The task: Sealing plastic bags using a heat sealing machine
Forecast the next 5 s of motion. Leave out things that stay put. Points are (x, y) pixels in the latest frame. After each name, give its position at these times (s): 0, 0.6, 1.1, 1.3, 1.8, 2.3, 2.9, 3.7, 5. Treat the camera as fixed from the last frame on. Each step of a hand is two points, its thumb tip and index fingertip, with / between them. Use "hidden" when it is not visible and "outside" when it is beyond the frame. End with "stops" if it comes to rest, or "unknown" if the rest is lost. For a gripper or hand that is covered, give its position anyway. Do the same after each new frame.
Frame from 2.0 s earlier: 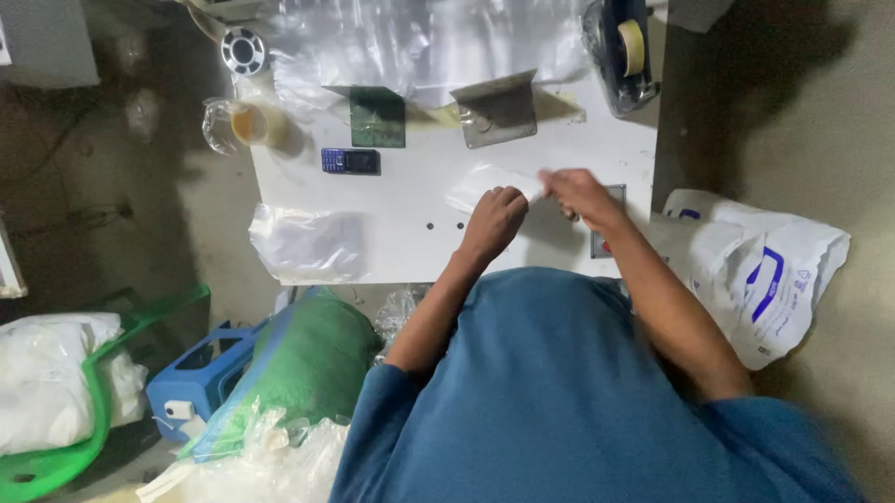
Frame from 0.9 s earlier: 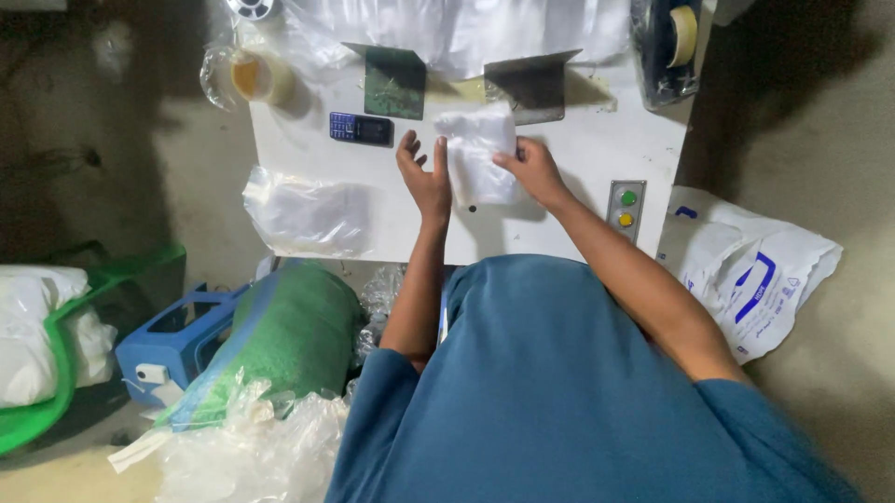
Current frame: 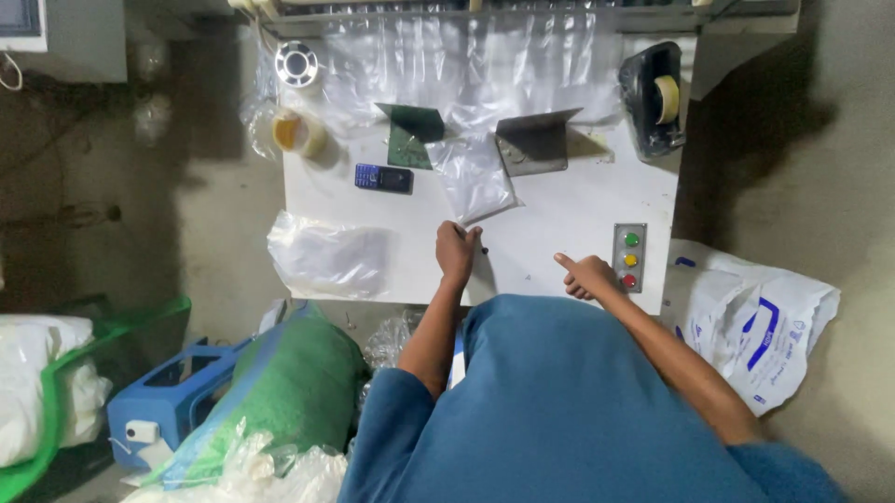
stack of clear plastic bags: hidden hidden hidden hidden (401, 88) (393, 77) (467, 158) (507, 208) (507, 208)
stack of clear plastic bags: hidden hidden hidden hidden (560, 80) (540, 72) (697, 61) (608, 294) (528, 254)
left hand: (479, 229)/(460, 232) (552, 286)/(525, 282) (548, 282)/(522, 291) (550, 286)/(524, 292) (431, 175)/(451, 177) (373, 71)/(379, 91) (468, 189)/(466, 178) (580, 300)/(576, 329) outside
right hand: (554, 258)/(564, 285) (592, 268)/(600, 287) (596, 269)/(602, 287) (596, 270)/(601, 287) (588, 269)/(590, 274) (572, 89)/(586, 96) (709, 106)/(748, 65) (625, 269)/(620, 222) (545, 253)/(553, 233)

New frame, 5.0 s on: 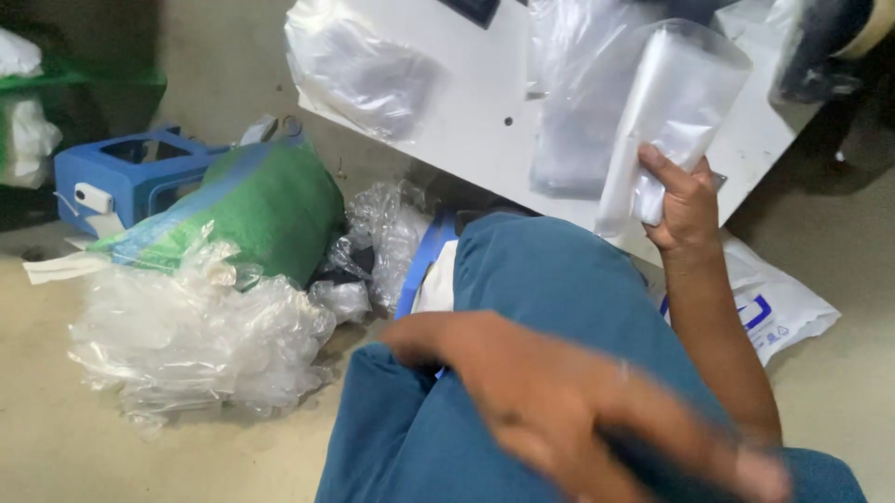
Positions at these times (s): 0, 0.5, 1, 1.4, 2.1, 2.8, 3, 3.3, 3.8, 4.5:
stack of clear plastic bags: (585, 105) (585, 105) (585, 105) (585, 105) (585, 105) (585, 105) (585, 105) (621, 67) (631, 207) (649, 110)
stack of clear plastic bags: (671, 126) (642, 131) (650, 127) (641, 128) (685, 140) (677, 136) (670, 181) stops
single clear wrapper bag: hidden (361, 61) (383, 57) (472, 61) (590, 156) (680, 134) (677, 184) stops
left hand: (531, 473)/outside (404, 76)/(412, 91) (447, 77)/(441, 82) (508, 78)/(502, 81) (579, 93)/(575, 115) (724, 209)/(722, 204) (597, 109)/(557, 91) (624, 92)/(604, 98) (601, 188)/(580, 198) (629, 118)/(601, 124)
right hand: (644, 150)/(660, 129) (636, 165)/(657, 146) (629, 161)/(661, 150) (607, 149)/(629, 142) (612, 145)/(628, 128) (636, 188)/(632, 168) (676, 170)/(680, 155) (673, 88)/(652, 112) (670, 185)/(694, 141) (636, 144)/(651, 129)

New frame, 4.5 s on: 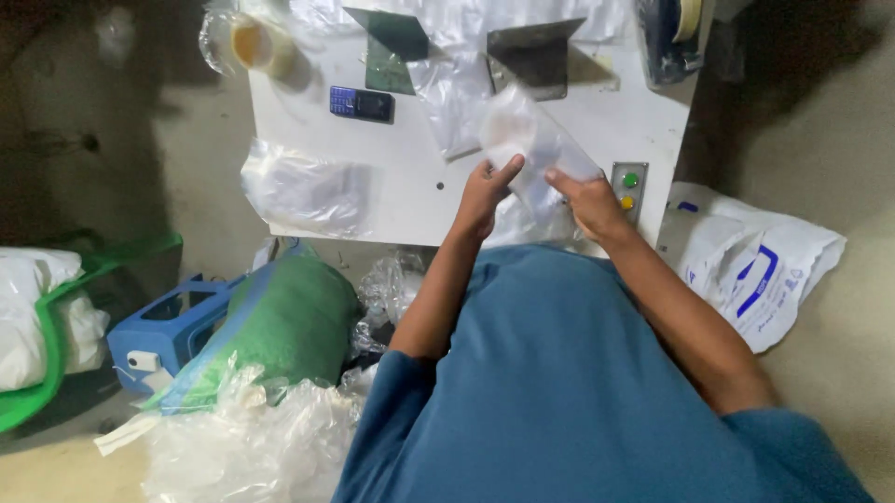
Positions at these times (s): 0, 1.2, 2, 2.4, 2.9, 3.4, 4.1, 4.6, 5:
stack of clear plastic bags: (534, 147) (514, 178) (502, 198) (555, 184) (549, 175) (561, 182) (566, 176) (556, 166) (581, 185)
stack of clear plastic bags: (538, 224) (514, 192) (529, 208) (545, 193) (529, 189) (541, 197) (554, 191) (553, 186) (582, 196)
single clear wrapper bag: (541, 226) (535, 183) (529, 211) (536, 197) (522, 193) (534, 201) (545, 195) (546, 189) hidden
single clear wrapper bag: hidden hidden hidden (305, 184) (321, 182) (328, 182) (319, 177) (499, 183) (533, 185)
left hand: (519, 160)/(507, 168) (504, 196)/(500, 163) (484, 212)/(473, 197) (371, 177)/(352, 178) (373, 183)/(372, 184) (371, 174)/(357, 184) (368, 159)/(364, 168) (519, 162)/(513, 162) (560, 149)/(553, 152)
right hand: (536, 176)/(546, 158) (517, 190)/(510, 167) (515, 217)/(516, 191) (576, 189)/(580, 177) (563, 181)/(573, 174) (580, 182)/(584, 180) (586, 175)/(593, 175) (580, 172)/(585, 156) (594, 198)/(590, 188)

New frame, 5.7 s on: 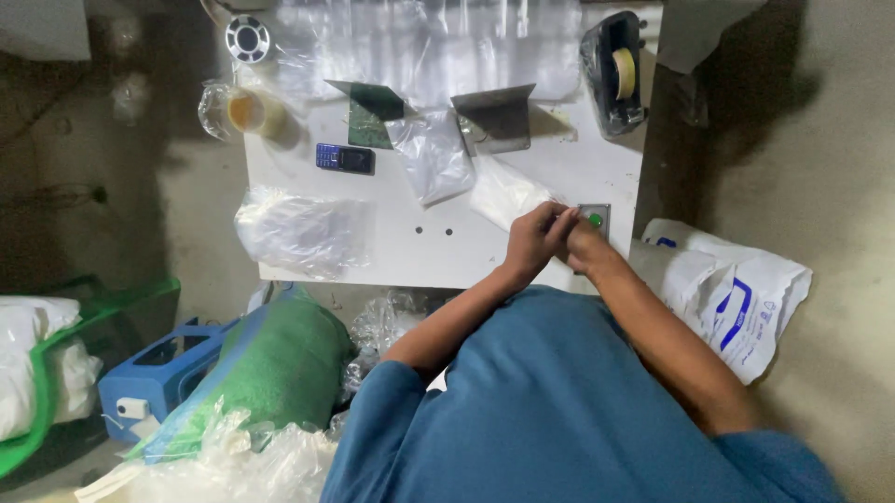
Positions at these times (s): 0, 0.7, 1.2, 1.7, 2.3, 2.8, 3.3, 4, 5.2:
stack of clear plastic bags: (515, 200) (532, 216) (533, 237) (530, 246) (531, 246) (500, 182) (496, 198) (508, 219) (426, 154)
stack of clear plastic bags: (509, 207) (532, 222) (532, 244) (529, 252) (530, 252) (500, 185) (495, 201) (509, 222) (426, 157)
single clear wrapper bag: (512, 200) (531, 229) (529, 249) (528, 254) (531, 246) (500, 181) (496, 198) (508, 219) (426, 154)
left hand: (576, 210)/(572, 211) (536, 219)/(540, 202) (527, 237)/(521, 219) (526, 234)/(526, 216) (529, 227)/(519, 223) (506, 200)/(506, 195) (528, 212)/(528, 210) (426, 185)/(434, 191) (446, 221)/(425, 224)
right hand: (547, 214)/(544, 211) (533, 205)/(537, 186) (532, 245)/(540, 205) (538, 228)/(537, 206) (549, 220)/(549, 202) (635, 121)/(642, 135) (538, 200)/(543, 221) (513, 207)/(534, 210) (523, 235)/(529, 257)

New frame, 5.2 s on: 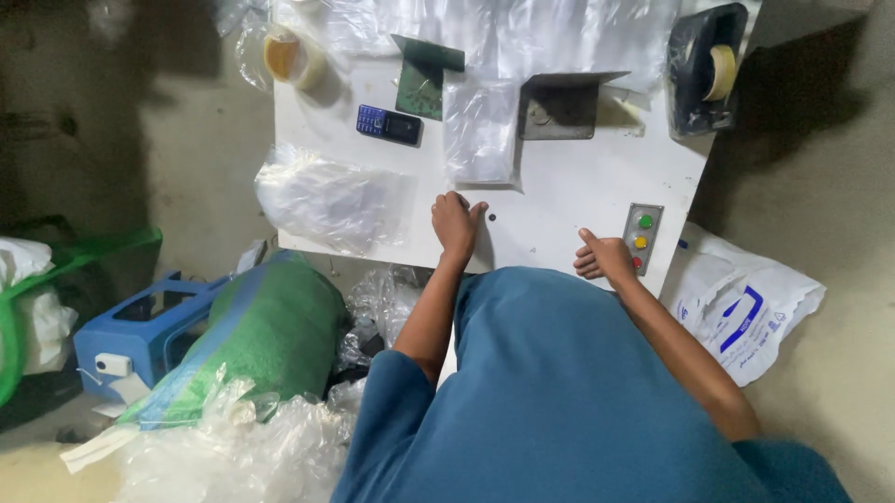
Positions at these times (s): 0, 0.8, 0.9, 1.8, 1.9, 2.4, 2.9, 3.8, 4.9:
stack of clear plastic bags: (378, 21) (378, 21) (378, 21) (378, 21) (378, 21) (378, 21) outside (577, 159) (555, 160)
stack of clear plastic bags: (601, 35) (601, 35) (601, 35) (601, 35) (601, 35) (601, 35) (694, 39) (648, 302) (587, 228)
left hand: (486, 206)/(463, 206) (487, 205)/(461, 203) (488, 204)/(461, 204) (481, 214)/(467, 221) (476, 203)/(470, 212) (339, 22)/(366, 43) (323, 14)/(316, 10) (593, 275)/(569, 222) (581, 224)/(565, 216)
right hand: (573, 231)/(572, 253) (576, 234)/(576, 255) (574, 234)/(576, 254) (578, 231)/(575, 254) (577, 232)/(574, 253) (670, 63)/(661, 66) (713, 75)/(760, 62) (664, 328)/(664, 319) (621, 252)/(622, 220)

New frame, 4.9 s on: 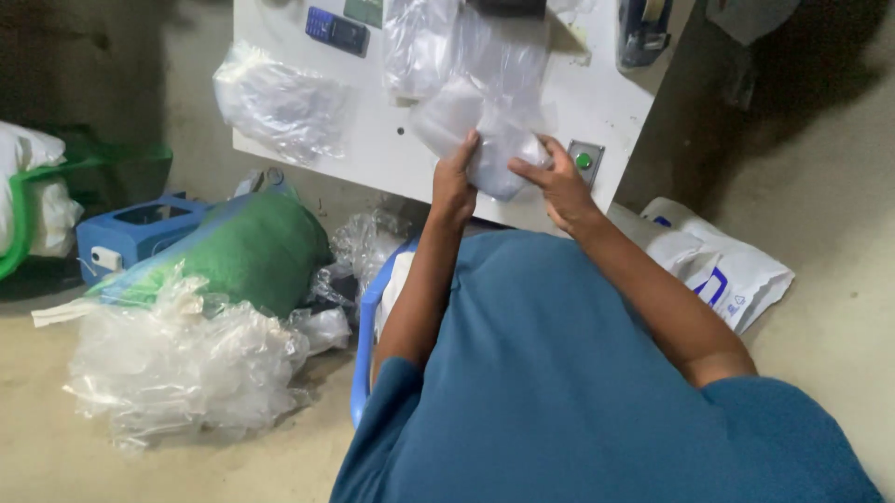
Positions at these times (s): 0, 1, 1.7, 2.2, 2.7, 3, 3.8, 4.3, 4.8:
stack of clear plastic bags: (503, 63) (503, 63) (503, 63) (503, 63) (503, 63) (503, 63) (503, 63) (498, 76) (529, 135)
stack of clear plastic bags: (482, 137) (473, 98) (482, 105) (447, 121) (457, 137) (493, 163) (508, 178) stops
single clear wrapper bag: hidden (278, 99) (258, 83) (379, 149) (460, 174) (494, 167) (530, 182) (516, 180) (516, 180)
single clear wrapper bag: hidden hidden hidden hidden (342, 128) (342, 128) (374, 125) (572, 104) (623, 95)
left hand: (476, 131)/(476, 131) (335, 107)/(334, 114) (328, 86)/(331, 92) (421, 100)/(423, 119) (450, 118)/(454, 126) (498, 144)/(495, 144) (400, 147)/(397, 145) (482, 86)/(449, 86) (481, 172)/(475, 164)
right hand: (509, 162)/(524, 135) (471, 122)/(493, 107) (474, 120)/(502, 113) (444, 139)/(463, 119) (465, 167)/(471, 150) (502, 152)/(508, 149) (531, 151)/(536, 141) (561, 126)/(567, 119) (616, 121)/(624, 110)

